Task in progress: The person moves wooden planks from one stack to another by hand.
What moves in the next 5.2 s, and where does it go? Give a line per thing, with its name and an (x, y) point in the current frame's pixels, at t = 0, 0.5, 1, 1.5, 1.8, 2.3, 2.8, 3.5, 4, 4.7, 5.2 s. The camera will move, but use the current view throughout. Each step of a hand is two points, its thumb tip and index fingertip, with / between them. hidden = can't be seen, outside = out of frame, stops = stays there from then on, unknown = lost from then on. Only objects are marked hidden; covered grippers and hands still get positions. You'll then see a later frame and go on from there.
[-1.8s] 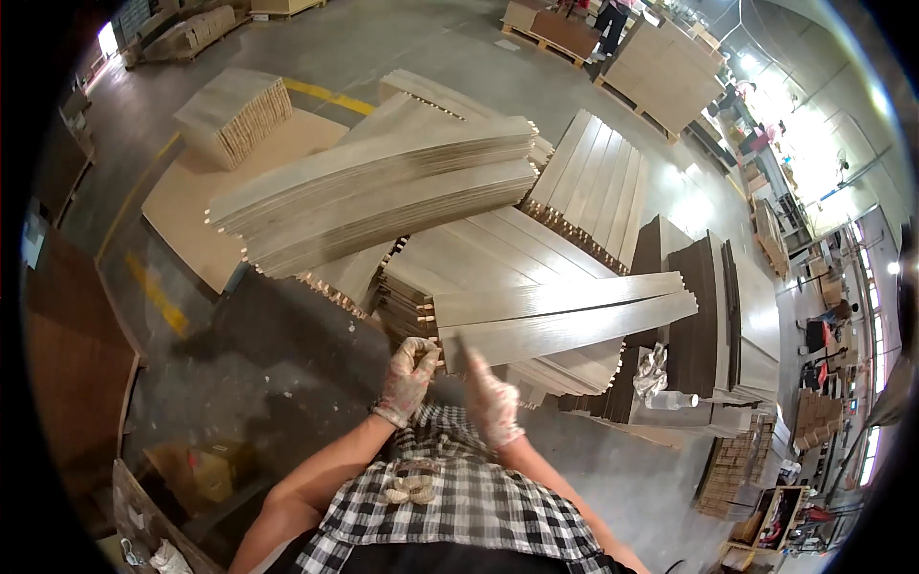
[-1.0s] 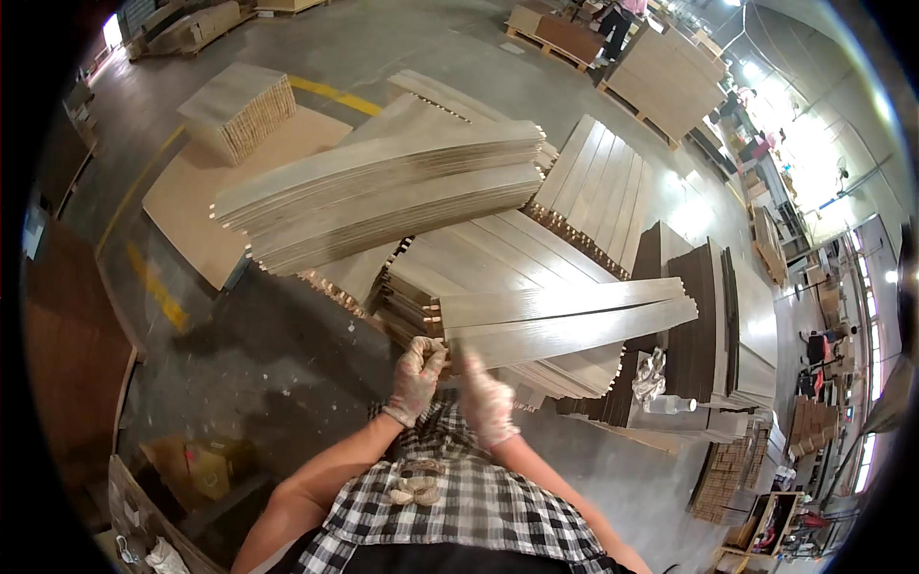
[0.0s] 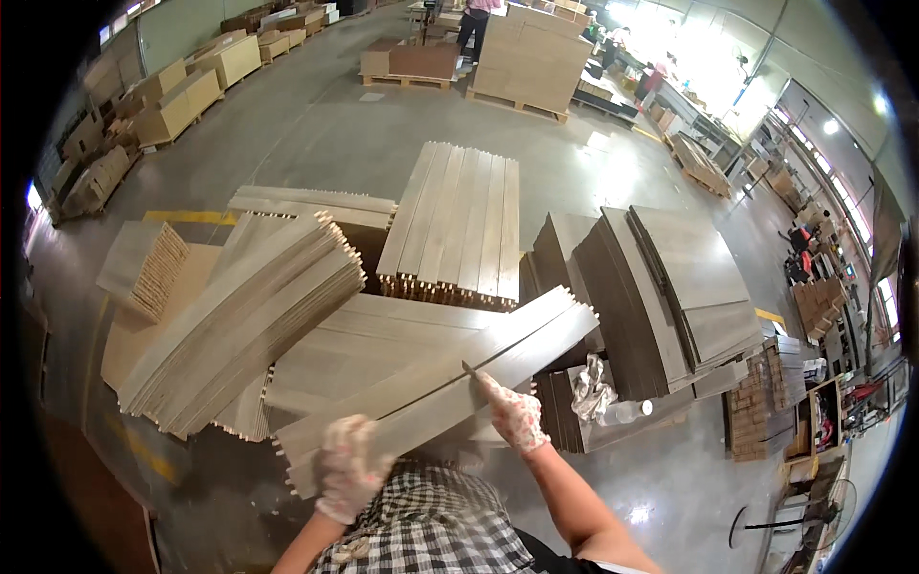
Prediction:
small metal scraper blade: (470, 370) (625, 329) (596, 387) (429, 414) (531, 349) (502, 376) (379, 440) (392, 429) (456, 412) (495, 379) (589, 319)
long grey wooden plank with dowels: (467, 396) (446, 383) (272, 324) (257, 324) stops
left hand: (391, 456)/(370, 423) (409, 425)/(398, 380) (252, 362)/(238, 331) (334, 413)/(325, 380) (377, 463)/(381, 433) (375, 465)/(379, 435) (271, 459)/(254, 439) (342, 460)/(324, 427) (371, 463)/(372, 423) (381, 463)/(392, 433) (387, 465)/(392, 435)
right hand: (517, 386)/(508, 361) (626, 342)/(629, 330) (597, 410)/(596, 399) (455, 449)/(450, 419) (539, 377)/(537, 354) (505, 398)/(506, 374) (396, 465)/(390, 448) (411, 449)/(408, 430) (478, 418)/(470, 420) (513, 405)/(508, 377) (594, 349)/(597, 321)

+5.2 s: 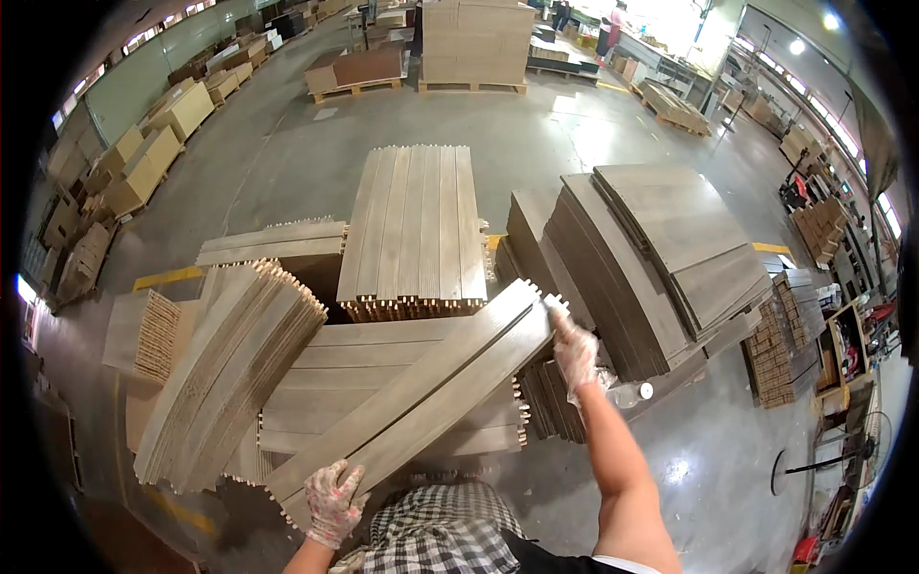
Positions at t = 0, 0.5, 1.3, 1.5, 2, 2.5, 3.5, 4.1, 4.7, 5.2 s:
small metal scraper blade: (549, 307) (384, 453) (312, 519) (363, 461) (320, 498) (325, 492) (333, 501) (407, 433) (324, 502) (315, 509)
left hand: (366, 498)/(361, 471) (370, 496)/(345, 460) (267, 522)/(252, 508) (292, 521)/(285, 513) (313, 506)/(309, 504) stops
right hand: (562, 338)/(557, 308) (433, 461)/(412, 439) (357, 520)/(328, 503) (382, 489)/(361, 466) (358, 517)/(325, 494) (361, 517)/(335, 487) (358, 519)/(330, 499) (410, 454)/(402, 433) (353, 518)/(331, 494) (338, 519)/(314, 501)

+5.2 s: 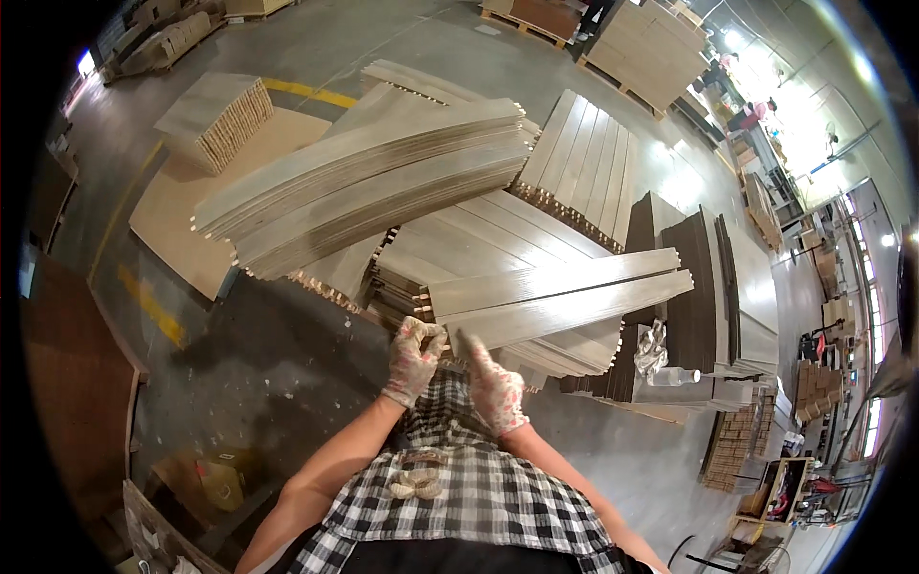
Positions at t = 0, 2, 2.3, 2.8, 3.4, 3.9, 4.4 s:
small metal scraper blade: (462, 342) (660, 290) (645, 284) (527, 347) (519, 332) stops
left hand: (443, 336)/(437, 336) (497, 353)/(471, 307) (448, 337)/(420, 303) (481, 355)/(455, 316) (480, 357)/(464, 315) stops
right hand: (480, 360)/(473, 331) (659, 313)/(660, 292) (646, 298)/(646, 285) (547, 350)/(536, 343) (531, 359)/(525, 322) (521, 357)/(521, 327) (521, 360)/(520, 329)

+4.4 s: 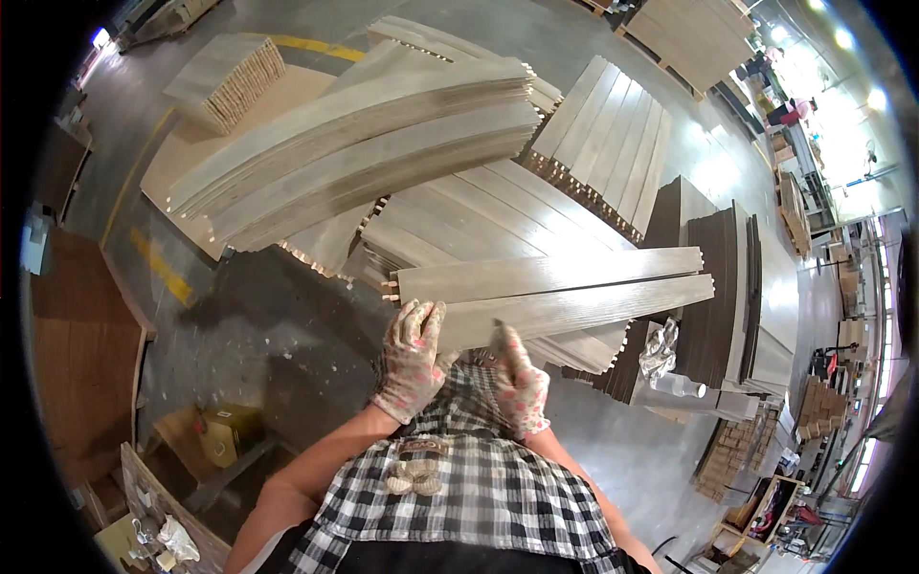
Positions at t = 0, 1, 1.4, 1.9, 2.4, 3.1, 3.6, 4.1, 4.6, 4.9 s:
small metal scraper blade: (498, 333) (434, 339) (491, 334) (455, 332) (472, 326) (619, 308) (707, 291) (721, 296) (701, 318) (689, 322)
long grey wooden plank with dowels: (572, 309) (572, 309) (572, 309) (572, 309) (572, 309) (572, 309) (572, 309) (587, 298) (597, 274) (616, 307)
left hand: (454, 350)/(440, 303) (428, 351)/(412, 299) (433, 356)/(413, 299) (432, 353)/(411, 299) (429, 354)/(402, 295) (465, 324)/(455, 277) (538, 336)/(548, 294) (545, 328)/(570, 289) (567, 295)/(560, 277) (550, 353)/(560, 334)
right hand: (501, 362)/(503, 327) (463, 366)/(456, 327) (502, 366)/(505, 327) (477, 364)/(483, 326) (469, 356)/(474, 320) (594, 338)/(603, 307) (702, 305)/(703, 291) (716, 302)/(719, 296) (703, 327)/(700, 320) (688, 329)/(686, 320)

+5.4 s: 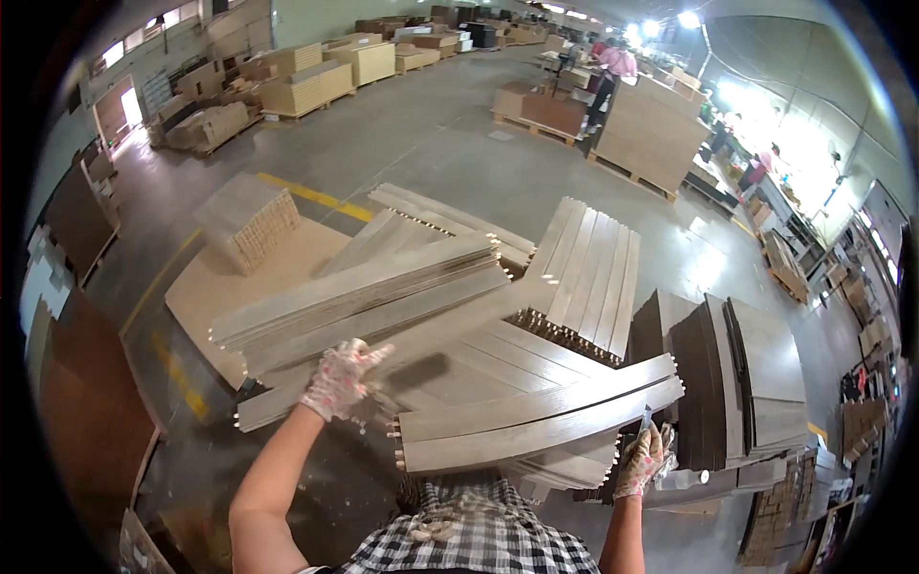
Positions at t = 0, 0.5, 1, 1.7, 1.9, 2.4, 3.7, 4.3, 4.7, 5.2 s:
small metal scraper blade: (645, 420) (627, 466) (616, 441) (658, 349) (673, 339) (688, 381) (682, 379) (500, 447) (446, 453) (502, 432)
long grey wooden plank with dowels: (402, 346) (384, 320) (376, 314) stops
long grey wooden plank with dowels: (546, 403) (546, 403) (546, 403) (551, 398) (564, 389) (575, 423) (573, 421) (558, 428) stops
left hand: (377, 390)/(390, 348) (363, 353)/(370, 320) (420, 373)/(420, 342) (450, 438)/(450, 398) (448, 430)/(450, 390) (469, 471)/(471, 429) (468, 467)/(471, 428) (473, 468)/(476, 431) (424, 474)/(418, 448) (409, 479)/(402, 473)
right hand: (648, 429)/(647, 420) (628, 474)/(629, 467) (617, 450)/(606, 448) (662, 354)/(662, 358) (677, 345)/(676, 350) (690, 392)/(690, 386) (683, 387)/(684, 369) (534, 466)/(531, 439) (504, 458)/(513, 443) (485, 471)/(485, 441)

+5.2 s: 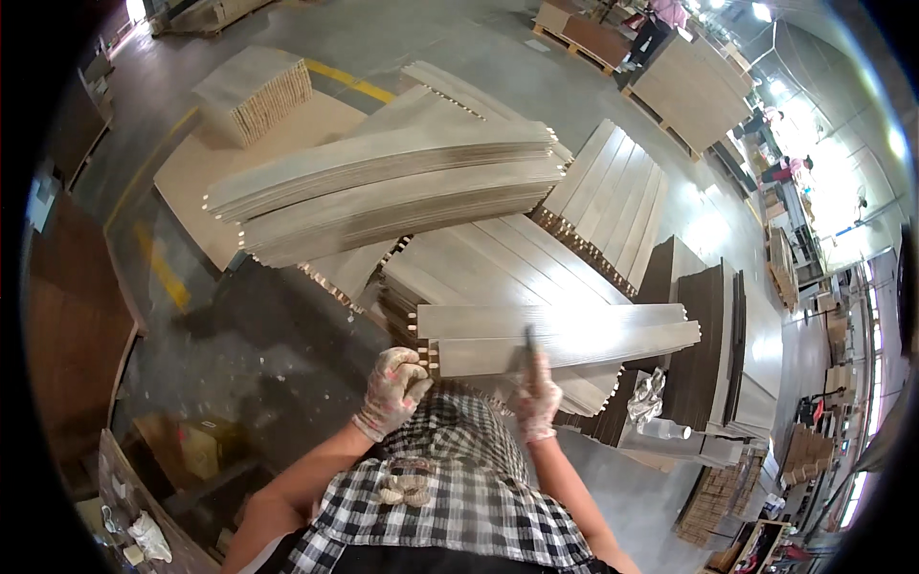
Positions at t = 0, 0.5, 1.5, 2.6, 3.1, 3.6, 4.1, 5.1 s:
small metal scraper blade: (530, 340) (462, 361) (471, 349) (511, 347) (583, 336) (694, 339) (681, 350) (664, 345)
long grey wooden plank with dowels: (577, 346) (577, 346) (577, 346) (577, 346) (577, 346) (597, 336) (593, 347) (601, 348)
left hand: (429, 381)/(425, 373) (379, 360)/(374, 358) (438, 365)/(433, 359) (432, 363)/(429, 358) (527, 363)/(522, 327) (541, 356)/(564, 315) (547, 344)/(560, 310) (538, 377)/(555, 341)
right hand: (502, 380)/(512, 347) (479, 390)/(471, 362) (473, 387)/(477, 351) (523, 377)/(517, 347) (601, 364)/(612, 338) (695, 349)/(698, 341) (680, 366)/(682, 355) (661, 366)/(665, 353)

